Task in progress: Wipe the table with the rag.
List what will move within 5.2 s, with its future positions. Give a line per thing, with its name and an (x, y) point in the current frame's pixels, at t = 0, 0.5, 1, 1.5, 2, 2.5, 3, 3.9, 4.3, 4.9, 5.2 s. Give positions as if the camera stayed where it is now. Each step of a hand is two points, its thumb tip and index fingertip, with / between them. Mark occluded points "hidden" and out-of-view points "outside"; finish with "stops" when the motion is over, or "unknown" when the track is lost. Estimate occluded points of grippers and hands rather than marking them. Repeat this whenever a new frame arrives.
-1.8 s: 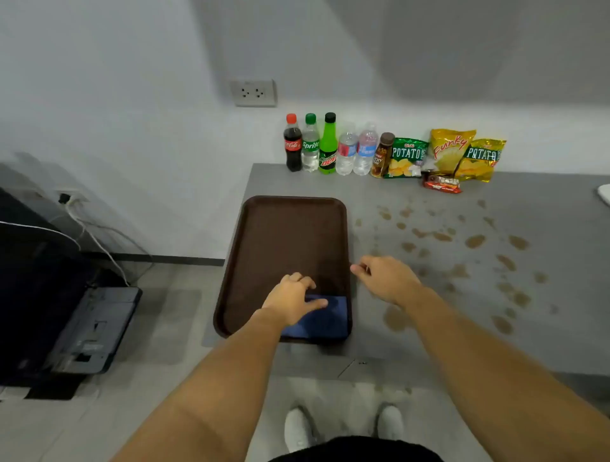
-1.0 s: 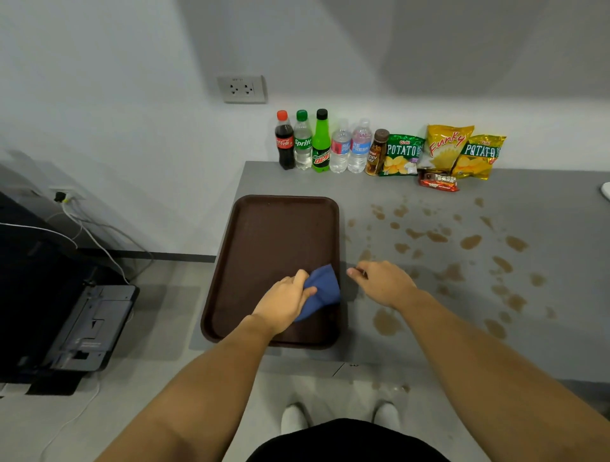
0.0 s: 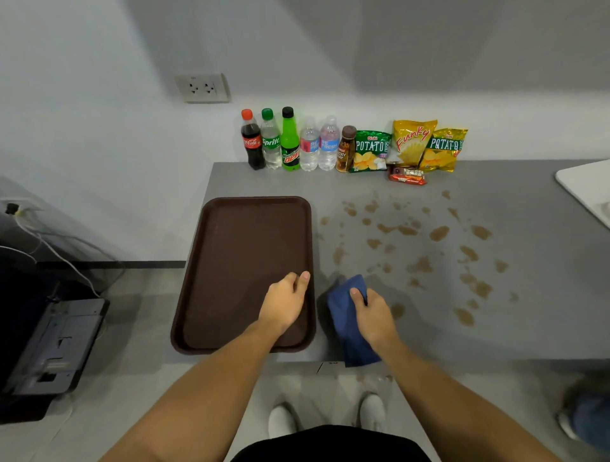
blue rag: (351, 319) (351, 324) (340, 308) (378, 292) (348, 307) (384, 286) (394, 302) (421, 301) (461, 294) (452, 290) (483, 289)
left hand: (304, 271)/(302, 291) (308, 278)/(300, 295) (304, 271)/(296, 287) (311, 270)/(302, 287) (318, 269)/(310, 287) (331, 271)/(320, 289) (361, 276)/(349, 286) (382, 297)/(375, 271) (381, 297)/(374, 271) (382, 298)/(374, 273) (405, 290)/(396, 268)
right hand: (355, 290)/(358, 309) (353, 308)/(370, 285) (329, 310)/(328, 284) (364, 289)/(369, 265) (335, 310)/(336, 284) (369, 283)/(375, 259) (379, 303)/(382, 276) (405, 297)/(410, 273) (443, 290)/(452, 267) (433, 286)/(442, 263) (463, 284)/(473, 263)

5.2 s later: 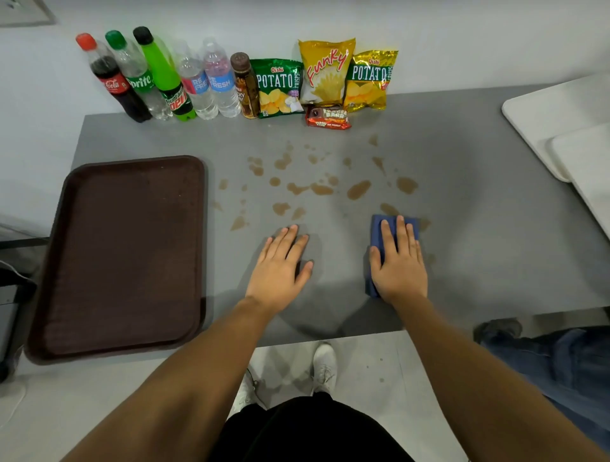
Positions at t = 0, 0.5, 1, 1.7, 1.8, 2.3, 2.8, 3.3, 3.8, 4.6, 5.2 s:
blue rag: (394, 254) (377, 259) (422, 256) (378, 229) (385, 233) (346, 261) (345, 258) (268, 272) (255, 226) (232, 217) (281, 231)
left hand: (308, 262)/(302, 237) (320, 262)/(310, 231) (319, 263)/(311, 231) (320, 262)/(311, 231) (321, 262)/(311, 231) (314, 253)/(309, 234) (365, 260)/(353, 230) (286, 270)/(271, 243) (271, 221)/(262, 197) (245, 214)/(230, 190) (298, 230)/(291, 202)
right hand: (375, 249)/(389, 224) (359, 254)/(371, 227) (405, 249)/(422, 225) (362, 225)/(373, 199) (367, 230)/(381, 204) (330, 254)/(344, 228) (378, 239)/(382, 217) (356, 244)/(363, 218) stops

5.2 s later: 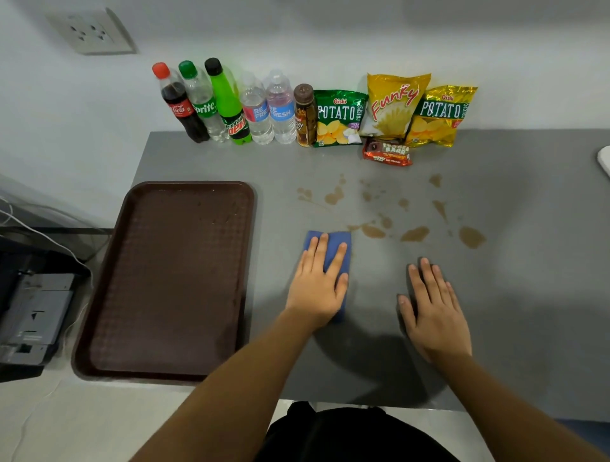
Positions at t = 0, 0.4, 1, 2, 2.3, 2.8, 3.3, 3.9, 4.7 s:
blue rag: (326, 273) (303, 257) (339, 285) (310, 268) (301, 216) (325, 253) (331, 220) (356, 249) (347, 208)
left hand: (344, 274)/(340, 243) (319, 254)/(312, 227) (354, 288)/(353, 257) (325, 269)/(318, 240) (315, 213)/(308, 187) (342, 252)/(339, 223) (347, 216)/(341, 190) (344, 237)/(334, 211) (316, 236)/(307, 212)
right hand: (406, 298)/(418, 267) (406, 297)/(418, 266) (406, 299)/(417, 269) (405, 297)/(417, 266) (405, 296)/(417, 266) (404, 298)/(416, 267) (405, 297)/(417, 266) (403, 290)/(413, 265) (331, 206)/(331, 184)

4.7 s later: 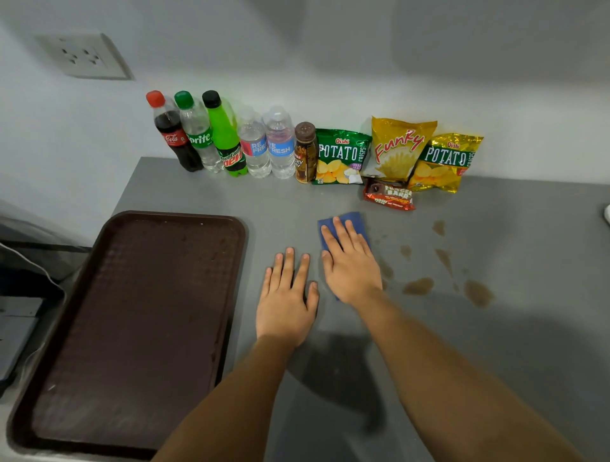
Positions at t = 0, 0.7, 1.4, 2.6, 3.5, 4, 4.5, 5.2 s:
blue rag: (346, 253) (362, 283) (400, 312) (455, 298) (456, 274) (428, 266) (471, 275) (476, 274)
right hand: (328, 250)/(329, 225) (341, 276)/(348, 250) (377, 306)/(390, 279) (434, 289)/(442, 264) (436, 262)/(446, 240) (409, 255)/(419, 233) (453, 262)/(466, 243) (456, 262)/(467, 240)

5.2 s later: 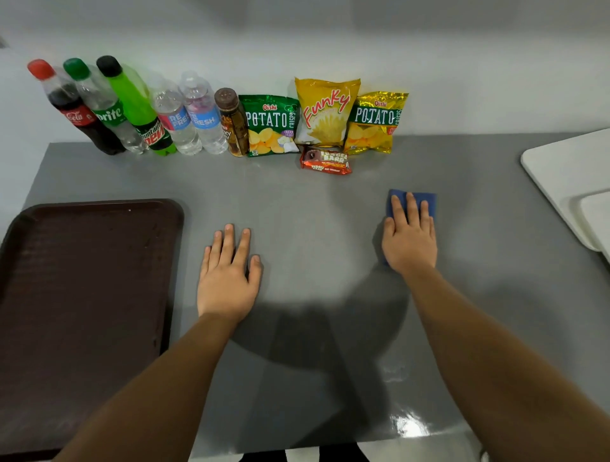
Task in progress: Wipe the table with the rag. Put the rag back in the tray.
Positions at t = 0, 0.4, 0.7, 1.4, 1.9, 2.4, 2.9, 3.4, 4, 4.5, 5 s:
blue rag: (410, 228) (385, 318) (351, 287) (398, 363) (375, 322) (307, 358) (289, 305) (232, 355) (228, 306) (234, 317) (208, 306)
left hand: (252, 258)/(242, 231) (252, 258)/(242, 234) (252, 264)/(246, 252) (239, 297)/(228, 320) (223, 301)/(211, 325) (181, 297)/(171, 327) (155, 294)/(139, 327) (135, 294)/(125, 323) (130, 300)/(115, 329) (161, 295)/(153, 316) (205, 313)/(207, 295)
right hand: (391, 219)/(400, 197) (362, 313)/(373, 282) (332, 290)/(331, 263) (373, 363)/(382, 327) (354, 323)/(356, 292) (285, 370)/(285, 332) (268, 312)/(271, 280) (209, 366)/(212, 327) (207, 293)/(216, 265) (230, 278)/(246, 267) (206, 288)/(215, 285)

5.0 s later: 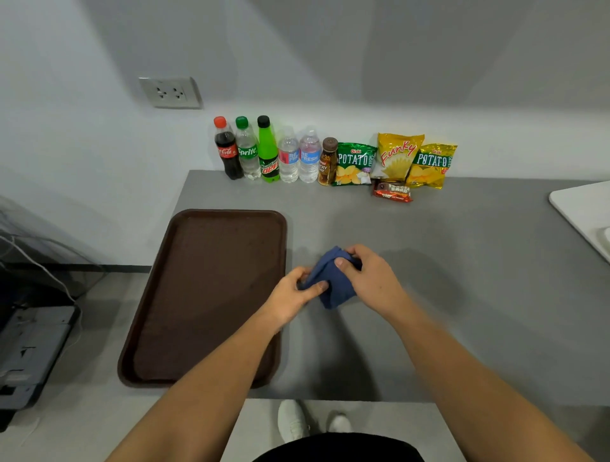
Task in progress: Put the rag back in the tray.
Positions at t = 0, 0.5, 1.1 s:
blue rag: (331, 277) (295, 313) (231, 356)
left hand: (326, 283)/(320, 275) (276, 299)/(274, 300) (212, 332)/(206, 332)
right hand: (340, 258)/(341, 259) (318, 293)/(320, 294) (245, 347)/(268, 328)

